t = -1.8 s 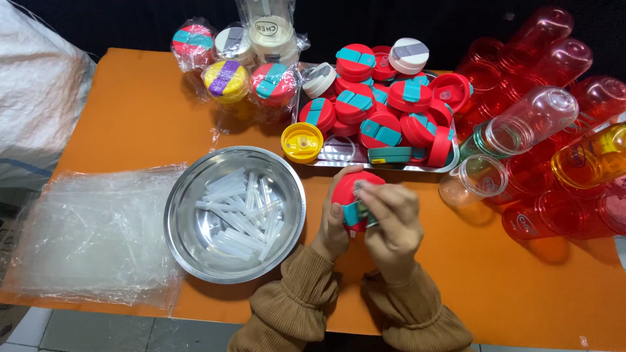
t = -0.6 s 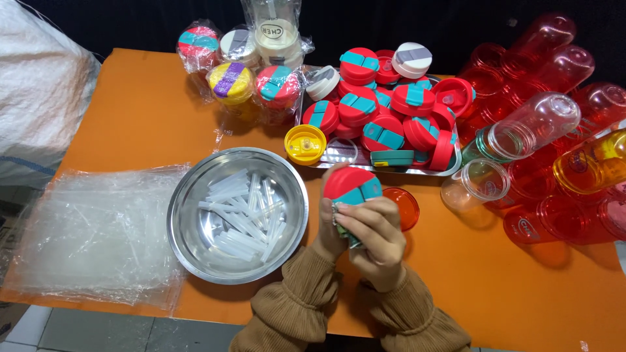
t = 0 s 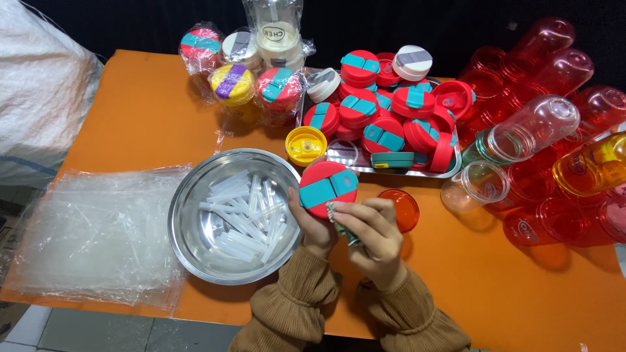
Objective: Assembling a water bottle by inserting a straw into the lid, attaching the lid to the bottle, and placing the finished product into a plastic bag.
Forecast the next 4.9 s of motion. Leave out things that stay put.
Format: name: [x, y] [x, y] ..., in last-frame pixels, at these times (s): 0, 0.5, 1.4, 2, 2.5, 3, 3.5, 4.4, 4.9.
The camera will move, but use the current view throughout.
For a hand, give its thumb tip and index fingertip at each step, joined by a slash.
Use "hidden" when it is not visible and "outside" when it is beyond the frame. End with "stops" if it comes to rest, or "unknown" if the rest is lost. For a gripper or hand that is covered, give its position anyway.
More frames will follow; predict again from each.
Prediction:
red bottle lid with teal flap: [328, 189] [336, 192] [335, 186] [344, 182] [340, 187] [339, 188] [342, 194] [336, 190] [334, 190]
green patterned wiping cloth: [343, 226] [357, 223] [382, 217] [380, 208] [381, 203] [382, 198] [384, 193] [357, 211] [363, 201]
left hand: [291, 180]/[329, 162] [293, 187]/[316, 161] [296, 175]/[336, 160] [335, 188]/[360, 170] [344, 192]/[349, 186] [339, 194]/[342, 198] [327, 184]/[350, 179] [329, 189]/[346, 177] [335, 188]/[345, 175]
right hand: [348, 223]/[333, 219] [360, 213]/[348, 211] [387, 202]/[381, 197] [345, 213]/[355, 194] [343, 214]/[345, 195] [337, 214]/[340, 194] [362, 179]/[360, 169] [345, 206]/[341, 196] [353, 200]/[342, 204]

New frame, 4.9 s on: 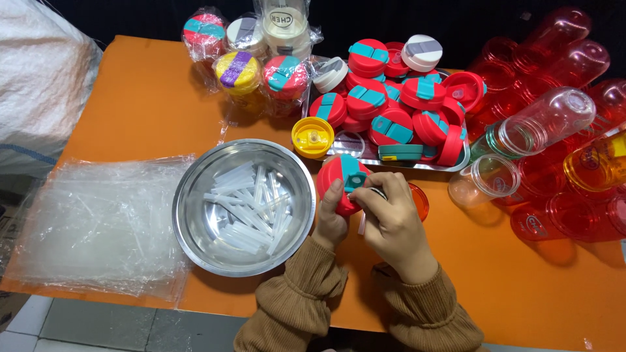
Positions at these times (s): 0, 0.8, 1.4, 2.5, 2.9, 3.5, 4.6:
green patterned wiping cloth: [374, 195] [366, 200] [370, 198] [351, 211] [361, 207] [376, 200] [379, 194]
left hand: [344, 181]/[353, 168] [340, 180]/[346, 175] [341, 174]/[352, 169] [336, 170]/[362, 173] [339, 173]/[358, 183] [341, 181]/[355, 172] [328, 182]/[339, 159]
right hand: [362, 193]/[352, 197] [367, 194]/[362, 199] [367, 196]/[363, 204] [359, 206]/[352, 212] [360, 199]/[358, 201] [361, 199]/[355, 201] [372, 193]/[357, 189]

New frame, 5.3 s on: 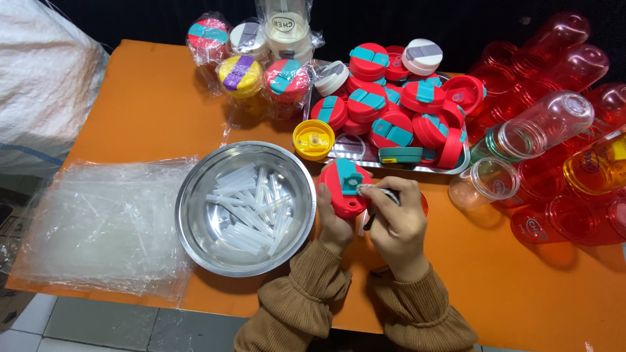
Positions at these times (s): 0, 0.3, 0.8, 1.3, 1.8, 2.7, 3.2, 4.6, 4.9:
red bottle lid with teal flap: [345, 188] [349, 191] [343, 191] [342, 190] [344, 193] [349, 191] [344, 191] [354, 199] [340, 186]
green patterned wiping cloth: [384, 197] [384, 192] [386, 194] [373, 201] [377, 200] [383, 194] [382, 198] [398, 196] [380, 213]
left hand: [321, 191]/[339, 167] [332, 190]/[346, 163] [323, 193]/[331, 163] [323, 189]/[329, 163] [334, 196]/[329, 165] [335, 191]/[344, 164] [319, 191]/[333, 164] [338, 203]/[353, 167] [315, 185]/[345, 174]
right hand: [380, 193]/[362, 192] [381, 192]/[361, 187] [383, 192]/[364, 184] [372, 198]/[351, 193] [375, 199]/[355, 190] [382, 192]/[359, 188] [376, 195]/[361, 190] [393, 199]/[370, 179] [362, 222]/[348, 206]

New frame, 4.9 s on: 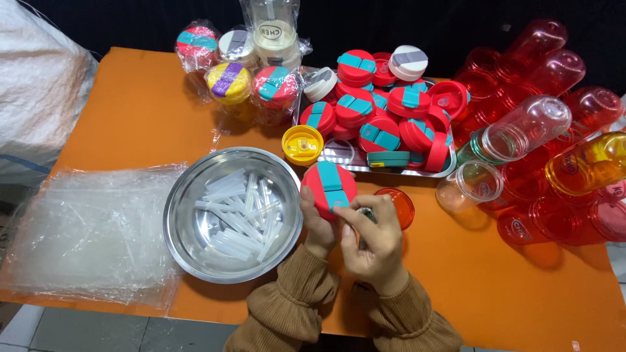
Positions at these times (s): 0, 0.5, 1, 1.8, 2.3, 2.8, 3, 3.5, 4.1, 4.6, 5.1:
red bottle lid with teal flap: [329, 189] [340, 182] [347, 184] [335, 181] [336, 181] [337, 176] [338, 177] [337, 177] [336, 182] stops
green patterned wiping cloth: [365, 215] [352, 213] [356, 215] [383, 221] [360, 203] [353, 204] [360, 206] [362, 208] [362, 211] [357, 214] [354, 219]
left hand: [304, 189]/[334, 177] [335, 190]/[345, 178] [345, 194]/[352, 172] [306, 186]/[350, 167] [319, 189]/[350, 172] [329, 186]/[314, 161] [320, 187]/[320, 162] [311, 187]/[319, 161] [315, 188]/[329, 162] [302, 179]/[340, 160] [330, 196]/[321, 165]
right hand: [348, 224]/[334, 208] [339, 206]/[343, 183] [353, 204]/[346, 186] [382, 211]/[379, 190] [362, 201]/[352, 194] [363, 200]/[346, 193] [369, 195]/[354, 192] [373, 198]/[359, 194] [372, 197]/[361, 191] [365, 199]/[354, 195] [360, 207]/[349, 203]

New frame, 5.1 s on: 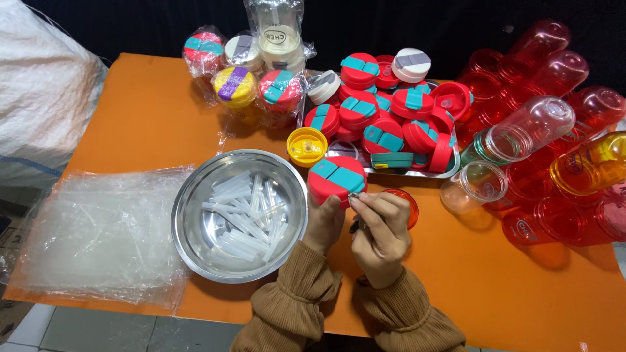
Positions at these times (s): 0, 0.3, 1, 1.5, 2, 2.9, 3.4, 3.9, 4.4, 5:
red bottle lid with teal flap: [336, 181] [343, 183] [342, 178] [338, 177] [339, 177] [343, 186] [345, 182] [342, 181] [346, 185] [346, 192]
green patterned wiping cloth: [356, 217] [362, 217] [355, 206] [351, 197] [348, 207] [360, 216] [355, 217] [350, 218] [353, 219] [356, 222]
left hand: [333, 195]/[324, 165] [322, 188]/[330, 164] [322, 209]/[332, 160] [329, 199]/[325, 158] [333, 195]/[328, 157] [324, 201]/[337, 155] [330, 200]/[334, 156] [334, 201]/[320, 155] [344, 207]/[326, 156] [331, 215]/[340, 163]
right hand: [362, 205]/[351, 202] [375, 202]/[363, 197] [364, 206]/[352, 197] [357, 210]/[343, 202] [360, 215]/[345, 202] [379, 209]/[366, 196] [368, 212]/[356, 201] [364, 217]/[348, 206] [369, 215]/[351, 207] [373, 212]/[360, 206]

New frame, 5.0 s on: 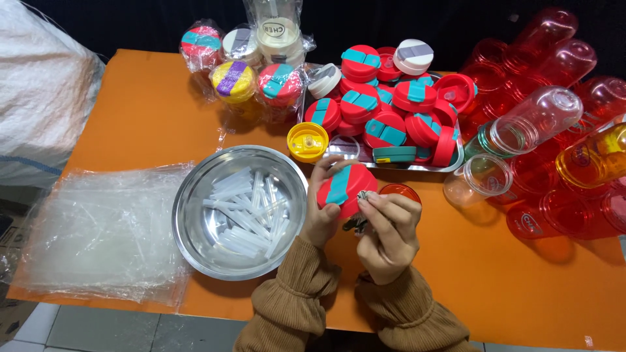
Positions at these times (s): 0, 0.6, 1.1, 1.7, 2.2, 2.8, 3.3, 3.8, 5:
red bottle lid with teal flap: [346, 190] [347, 194] [327, 181] [336, 169] [341, 181] [341, 187] [341, 192] stops
green patterned wiping cloth: [357, 220] [357, 219] [347, 220] [388, 202] [365, 186] [355, 176] [343, 182] [343, 185] [350, 237]
left hand: [331, 213]/[340, 160] [333, 213]/[358, 172] [281, 172]/[334, 166] [302, 172]/[332, 154] [306, 179]/[338, 154] [309, 185]/[341, 164] [311, 184]/[335, 168] [309, 185]/[329, 176] [308, 193]/[341, 176]
right hand: [374, 209]/[361, 204] [376, 199]/[368, 192] [353, 200]/[358, 179] [382, 187]/[386, 170] [364, 175]/[347, 161] [366, 190]/[344, 170] [359, 180]/[342, 176] [358, 184]/[343, 182] [347, 211]/[364, 223]

